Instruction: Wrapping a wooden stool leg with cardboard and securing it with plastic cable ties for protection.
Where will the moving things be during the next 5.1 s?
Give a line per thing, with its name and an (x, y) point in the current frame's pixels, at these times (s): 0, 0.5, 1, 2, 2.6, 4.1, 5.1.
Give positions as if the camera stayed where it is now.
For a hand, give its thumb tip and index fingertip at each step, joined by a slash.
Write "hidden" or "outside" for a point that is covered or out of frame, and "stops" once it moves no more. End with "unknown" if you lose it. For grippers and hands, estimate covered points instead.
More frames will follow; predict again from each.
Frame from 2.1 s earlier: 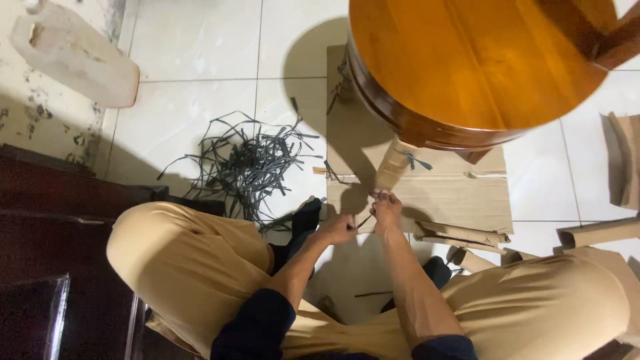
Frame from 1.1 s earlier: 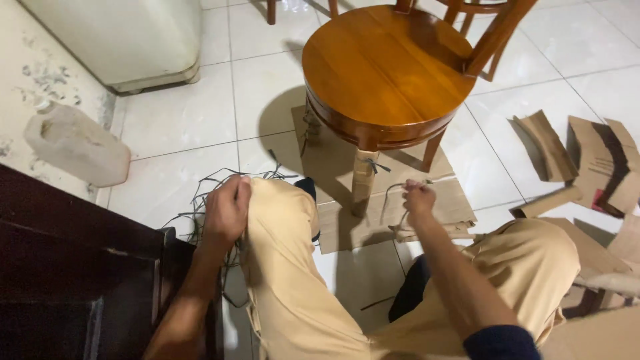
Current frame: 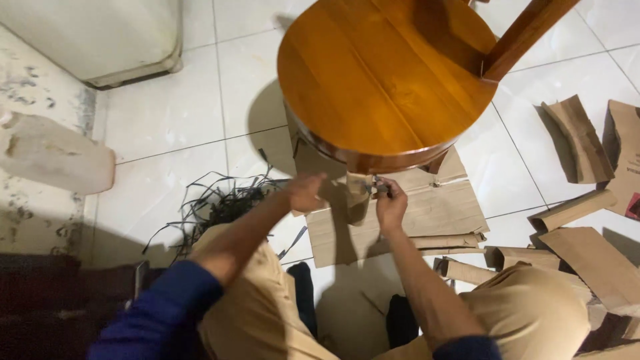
black plastic tie strip: (381, 187) (356, 202) (367, 194) (334, 202) (336, 211) (347, 212) (361, 200)
left hand: (329, 206)/(324, 182) (351, 208)/(348, 191) (336, 184)/(329, 185) (333, 214)/(333, 211) (337, 227)/(338, 224) (341, 207)/(342, 213) (322, 201)/(322, 204)
right hand: (379, 184)/(377, 179) (364, 195)/(358, 198) (365, 192)/(362, 196) (348, 219)/(346, 221) (343, 213)/(342, 214) (344, 211)/(342, 210) (381, 188)/(377, 190)

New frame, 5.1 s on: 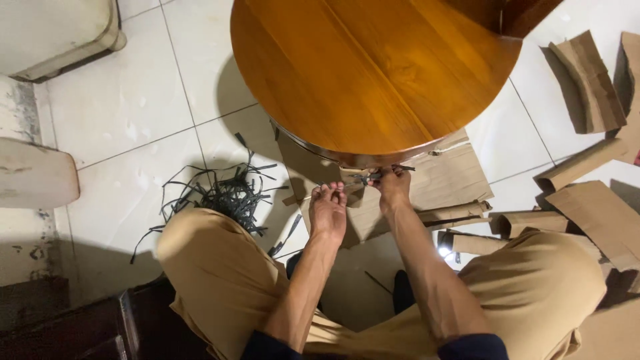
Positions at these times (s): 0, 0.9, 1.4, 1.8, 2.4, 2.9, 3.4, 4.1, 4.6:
left hand: (323, 184)/(323, 188) (358, 184)/(354, 185) (357, 183)/(354, 183) (356, 181)/(357, 181) (358, 184)/(356, 181) (358, 184)/(357, 181) (359, 182)/(357, 180) (358, 184)/(355, 180) (355, 186)/(352, 183)
right hand: (388, 163)/(383, 166) (380, 188)/(384, 182) (376, 180)/(371, 190) (368, 193)/(358, 195) (367, 191)/(362, 192) (364, 185)/(365, 183) (365, 187)/(363, 184) (366, 180)/(366, 178) (368, 180)/(373, 181)

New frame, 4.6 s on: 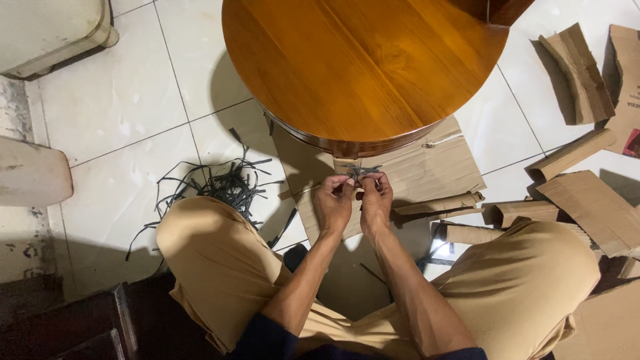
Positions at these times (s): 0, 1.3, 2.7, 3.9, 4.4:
left hand: (350, 183)/(347, 179) (345, 187)/(336, 197) (353, 178)/(351, 177) stops
right hand: (363, 177)/(367, 178) (376, 167)/(377, 170) (375, 192)/(374, 195) (366, 181)/(362, 191) (362, 179)/(359, 186)

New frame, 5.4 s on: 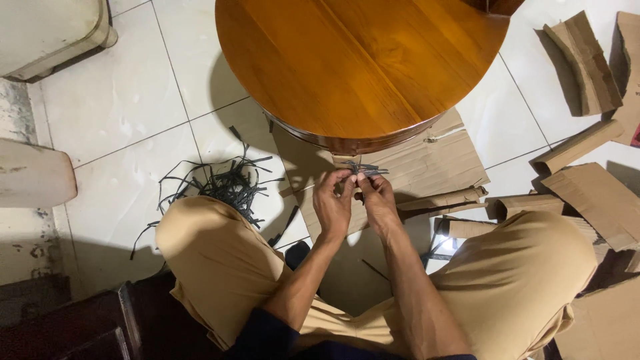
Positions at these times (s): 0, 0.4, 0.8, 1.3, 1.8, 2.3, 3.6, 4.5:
black plastic tie strip: (287, 223) (287, 223) (287, 223) (283, 227) (329, 191) (346, 175) (331, 189) (337, 195)
left hand: (354, 177)/(351, 174) (340, 176)/(342, 174) (336, 175)/(336, 172) (310, 224)/(297, 223) (337, 190)/(328, 193) (329, 170)/(332, 159) (309, 176)/(314, 172) (345, 200)/(351, 196)
right hand: (359, 172)/(356, 178) (370, 171)/(366, 174) (375, 152)/(371, 158) (353, 201)/(353, 203) (348, 192)/(342, 194) (372, 169)/(368, 163) (348, 193)/(342, 182) (346, 189)/(339, 180)

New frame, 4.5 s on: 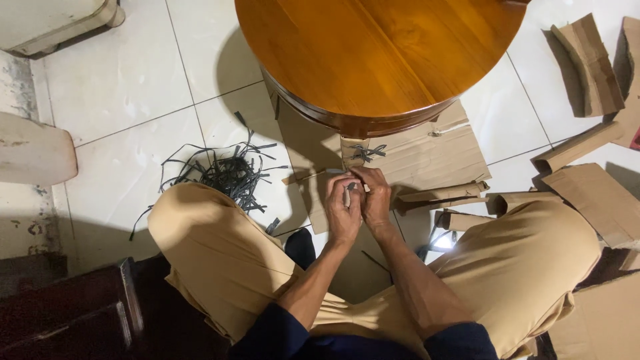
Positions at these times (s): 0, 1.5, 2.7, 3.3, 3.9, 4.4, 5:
black plastic tie strip: (347, 180) (359, 182) (362, 169) (355, 168) (364, 170) stops
left hand: (353, 188)/(360, 184) (353, 171)/(352, 181) (352, 174)/(349, 176) (357, 169)/(355, 172) (358, 168)/(357, 169) stops
right hand: (353, 178)/(348, 168) (362, 180)/(356, 175) (381, 152)/(379, 152) (384, 166)/(391, 153) (370, 170)/(368, 175) (362, 176)/(359, 180) (364, 170)/(360, 171)

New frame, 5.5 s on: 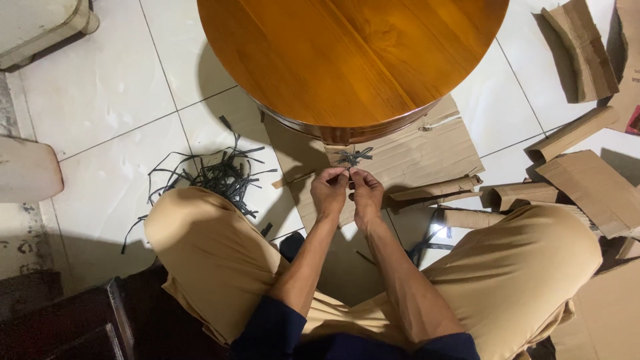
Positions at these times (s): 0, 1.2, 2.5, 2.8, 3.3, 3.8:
black plastic tie strip: (349, 173) (350, 171) (349, 160) stops
black plastic tie strip: hidden hidden hidden (247, 179) (328, 183) (343, 173)
left hand: (347, 173)/(343, 170) (345, 175)/(343, 173) (278, 183)/(265, 177) (268, 175)/(258, 169) (337, 176)/(332, 173) (325, 159)/(319, 162)
right hand: (353, 170)/(350, 174) (361, 162)/(362, 166) (334, 197)/(335, 199) (336, 196)/(336, 197) (328, 188)/(329, 186) (370, 169)/(366, 166)

